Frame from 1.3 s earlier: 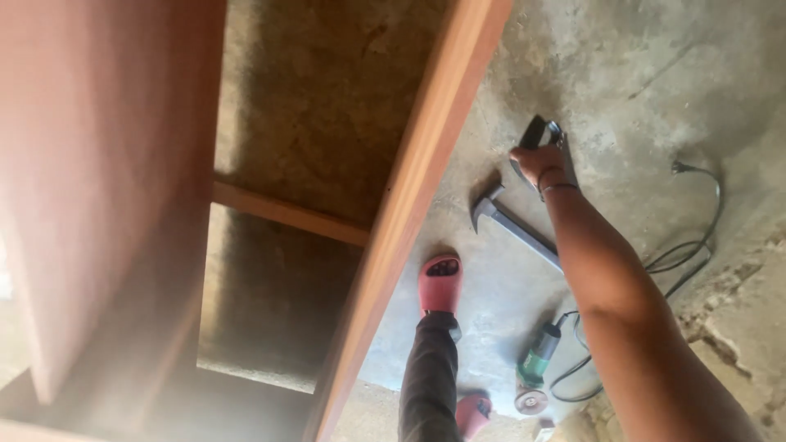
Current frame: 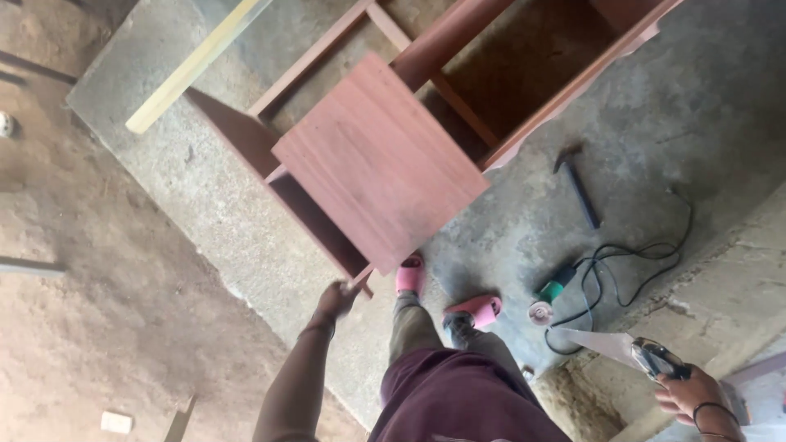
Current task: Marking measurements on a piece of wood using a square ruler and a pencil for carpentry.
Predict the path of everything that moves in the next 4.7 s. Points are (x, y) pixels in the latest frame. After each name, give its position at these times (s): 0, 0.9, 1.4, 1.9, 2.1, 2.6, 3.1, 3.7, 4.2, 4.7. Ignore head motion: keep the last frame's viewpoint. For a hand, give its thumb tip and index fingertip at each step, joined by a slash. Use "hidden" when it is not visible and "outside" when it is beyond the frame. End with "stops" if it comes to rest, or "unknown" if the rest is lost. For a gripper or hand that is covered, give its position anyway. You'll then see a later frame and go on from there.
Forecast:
hand saw with black handle: (624, 350) hidden hidden outside outside outside outside outside outside outside
reddish square wooden panel: (379, 163) (403, 186) (414, 183) (387, 203) (397, 204) (410, 196) (428, 189) (451, 180) (439, 187) (449, 182)
left hand: (361, 289)/(345, 285) (364, 229)/(369, 248) (370, 217)/(368, 234) (345, 234)/(341, 246) (348, 236)/(342, 240) (367, 242)/(367, 250) (385, 241)/(387, 253) (421, 240)/(409, 253) (399, 237)/(394, 252) (402, 226)/(396, 233)

